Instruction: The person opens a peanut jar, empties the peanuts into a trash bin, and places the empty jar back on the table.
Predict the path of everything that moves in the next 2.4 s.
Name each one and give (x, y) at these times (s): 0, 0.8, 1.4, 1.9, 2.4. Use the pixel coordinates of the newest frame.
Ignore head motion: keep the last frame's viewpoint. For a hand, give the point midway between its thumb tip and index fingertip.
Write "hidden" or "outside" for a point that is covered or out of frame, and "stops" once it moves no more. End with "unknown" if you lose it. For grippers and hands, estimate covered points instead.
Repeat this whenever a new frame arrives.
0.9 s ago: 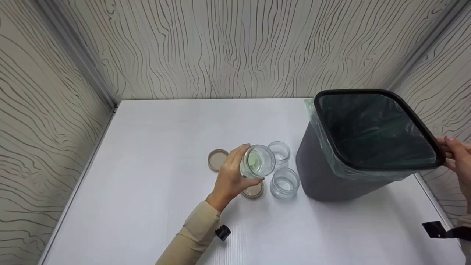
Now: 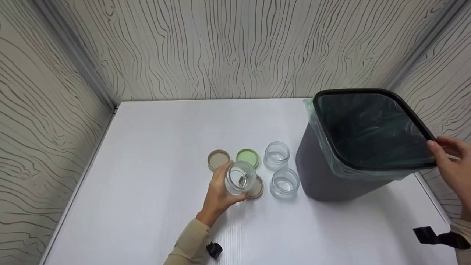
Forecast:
clear empty jar: (241, 178) (228, 184) (221, 184) (218, 183) (217, 181)
left hand: (245, 183) (234, 189) (228, 189) stops
right hand: (441, 146) (433, 147) (396, 159) (381, 164) (371, 166)

